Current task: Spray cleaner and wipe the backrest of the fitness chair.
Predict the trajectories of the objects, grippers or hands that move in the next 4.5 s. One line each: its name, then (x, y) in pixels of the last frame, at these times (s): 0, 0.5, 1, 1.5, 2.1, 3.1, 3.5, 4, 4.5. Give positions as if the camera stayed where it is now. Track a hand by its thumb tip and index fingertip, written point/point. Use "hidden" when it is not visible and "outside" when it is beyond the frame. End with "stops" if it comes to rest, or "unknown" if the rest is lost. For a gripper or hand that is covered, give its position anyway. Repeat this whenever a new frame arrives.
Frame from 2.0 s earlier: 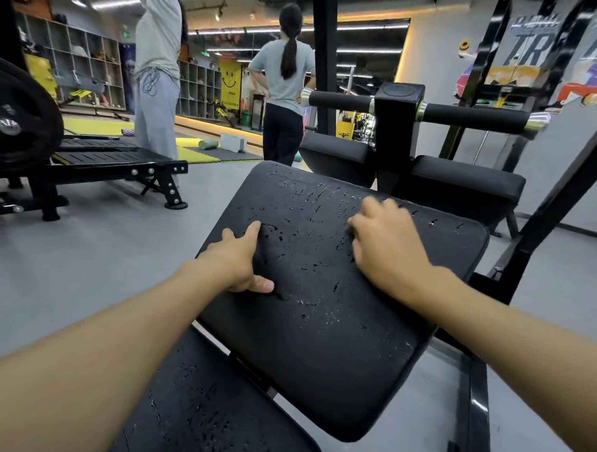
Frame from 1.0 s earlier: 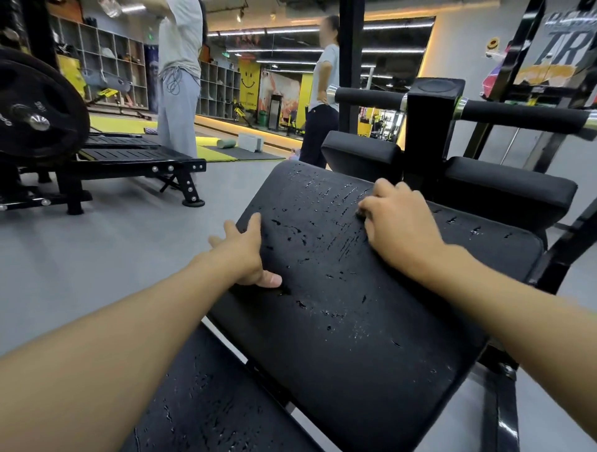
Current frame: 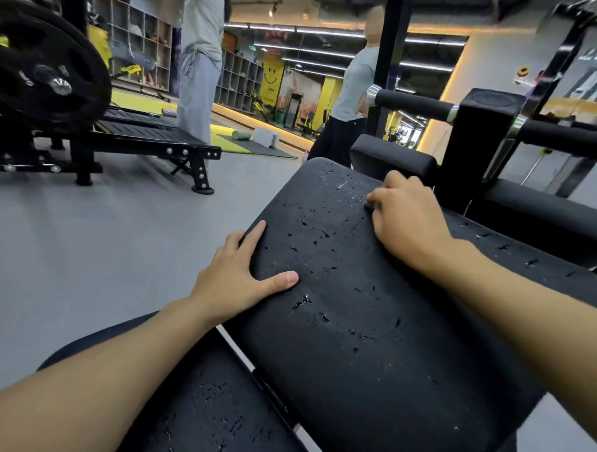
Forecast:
dark grey cleaning cloth: (370, 204) (318, 235) (337, 191) (302, 207) (283, 209) (284, 226) (321, 210) (299, 258) (340, 242)
left hand: (297, 274)/(263, 217) (295, 273)/(263, 218) (293, 273)/(263, 217) (294, 272)/(263, 216) (295, 272)/(263, 216) (295, 274)/(248, 215) (295, 273)/(251, 216) (295, 273)/(256, 224) (290, 320)/(263, 257)
right hand: (378, 200)/(375, 197) (323, 232)/(320, 230) (341, 186)/(341, 186) (308, 199)/(300, 203) (288, 202)/(279, 205) (292, 219)/(276, 219) (330, 206)/(315, 201) (304, 259)/(296, 257) (356, 241)/(342, 234)

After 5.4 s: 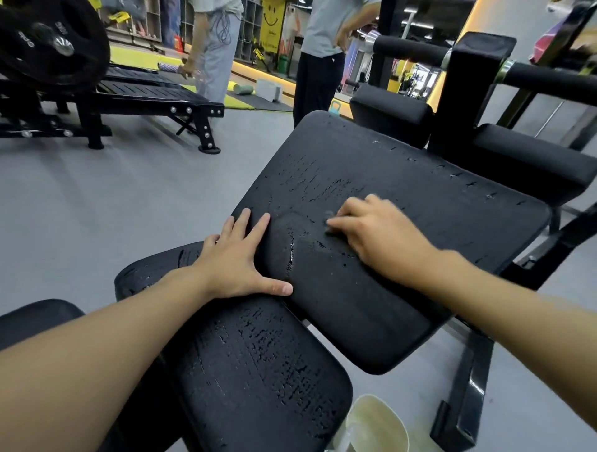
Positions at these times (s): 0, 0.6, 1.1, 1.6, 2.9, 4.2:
dark grey cleaning cloth: (333, 226) (339, 245) (396, 211) (375, 260) (387, 305) (334, 261)
right hand: (352, 234)/(335, 232) (359, 260)/(346, 253) (418, 220)/(401, 211) (397, 284)/(378, 273) (408, 335)/(388, 317) (358, 299)/(350, 293)

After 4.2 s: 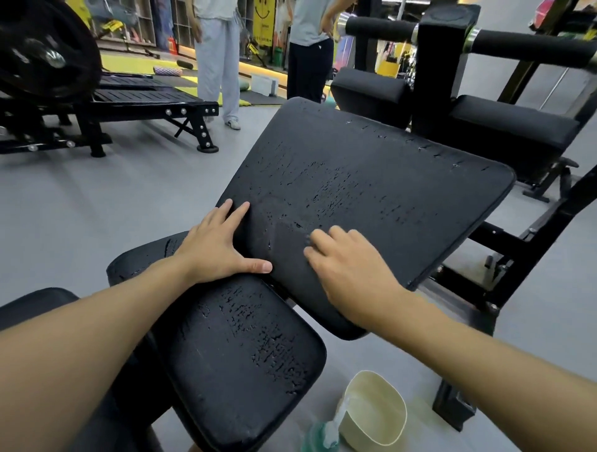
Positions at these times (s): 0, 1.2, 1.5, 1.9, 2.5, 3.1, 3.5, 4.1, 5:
dark grey cleaning cloth: (311, 240) (308, 196) (308, 186) (274, 215) (280, 181) (277, 156) (257, 167) (246, 153) (255, 176)
left hand: (274, 268)/(248, 200) (272, 265)/(242, 200) (265, 259)/(229, 203) (262, 257)/(229, 205) (262, 256)/(229, 203) (262, 255)/(229, 202) (263, 256)/(230, 202) (264, 256)/(234, 214) (264, 256)/(207, 193)
right hand: (335, 273)/(327, 268) (324, 230)/(320, 224) (322, 204)/(315, 203) (292, 227)/(284, 232) (299, 199)/(289, 197) (299, 165)/(288, 165) (271, 178)/(263, 178) (265, 159)/(254, 158) (275, 178)/(260, 179)

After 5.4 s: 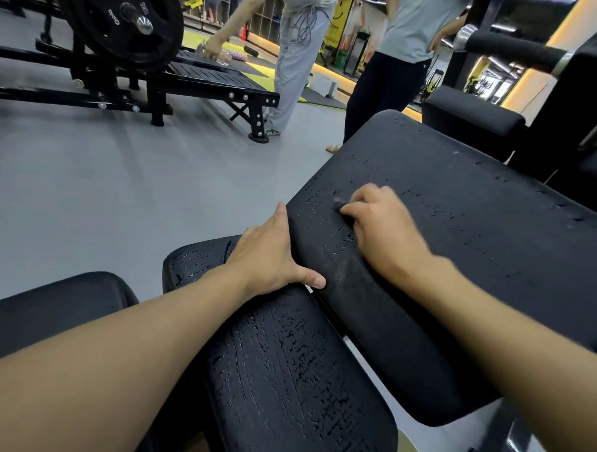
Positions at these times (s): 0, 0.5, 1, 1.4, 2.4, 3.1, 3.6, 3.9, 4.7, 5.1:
dark grey cleaning cloth: (340, 204) (325, 257) (390, 229) (387, 277) (381, 321) (323, 300) (337, 224) (329, 212) (286, 222) (373, 143)
left hand: (330, 284)/(289, 211) (329, 283)/(293, 219) (327, 281)/(300, 213) (326, 280)/(309, 219) (284, 244)/(297, 225) (266, 248)/(281, 222) (264, 250)/(280, 223) (264, 251)/(276, 219) (270, 244)/(272, 199) (266, 244)/(282, 208)
right hand: (365, 221)/(346, 215) (350, 272)/(334, 270) (413, 254)/(396, 243) (408, 306)/(393, 295) (399, 350)/(386, 340) (344, 326)/(330, 323) (360, 242)/(343, 235) (354, 225)/(337, 219) (304, 239)/(278, 232) (383, 151)/(371, 145)

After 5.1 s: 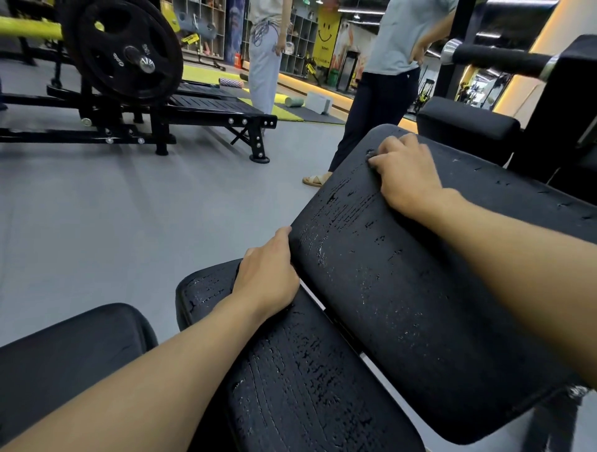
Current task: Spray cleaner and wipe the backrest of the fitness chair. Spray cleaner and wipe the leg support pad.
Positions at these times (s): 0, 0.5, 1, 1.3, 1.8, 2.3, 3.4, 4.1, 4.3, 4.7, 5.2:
dark grey cleaning cloth: (372, 158) (324, 234) (407, 213) (463, 198) (553, 234) outside outside hidden outside (593, 171) (567, 176)
green spray bottle: outside outside outside outside outside outside outside outside outside (510, 97) (425, 132)
left hand: (274, 264)/(288, 227) (293, 262)/(293, 227) (312, 266)/(306, 233) (344, 277)/(308, 234) (443, 291)/(465, 257) outside outside outside outside (537, 65)/(533, 73) (474, 103)/(464, 125)
right hand: (383, 164)/(370, 159) (341, 237)/(321, 235) (353, 289)/(336, 286) (481, 221)/(466, 214) (579, 266)/(550, 252) outside/(591, 424) outside unknown

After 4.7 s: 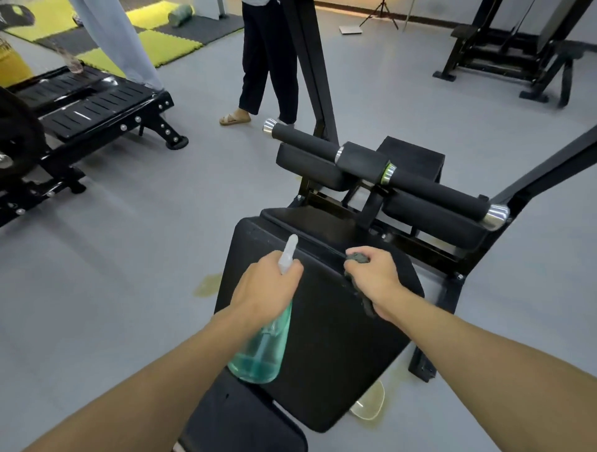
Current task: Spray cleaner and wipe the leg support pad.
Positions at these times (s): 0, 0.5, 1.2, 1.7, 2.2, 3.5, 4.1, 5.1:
dark grey cleaning cloth: (359, 280) (363, 255) (405, 277) (409, 286) (281, 283) (314, 226) (275, 208) (287, 208)
green spray bottle: (265, 334) (259, 266) (315, 285) (316, 301) (207, 340) (222, 356) hidden hidden
left hand: (293, 258)/(287, 276) (291, 216)/(297, 216) (362, 242)/(360, 243) (358, 250)/(355, 250) (224, 301)/(208, 293) (260, 204)/(262, 207) (260, 211)/(262, 210) (262, 206)/(263, 211)
right hand: (348, 262)/(346, 250) (361, 251)/(357, 247) (421, 267)/(414, 259) (422, 268)/(417, 263) (279, 274)/(274, 269) (311, 206)/(306, 212) (274, 209)/(268, 207) (286, 211)/(278, 209)

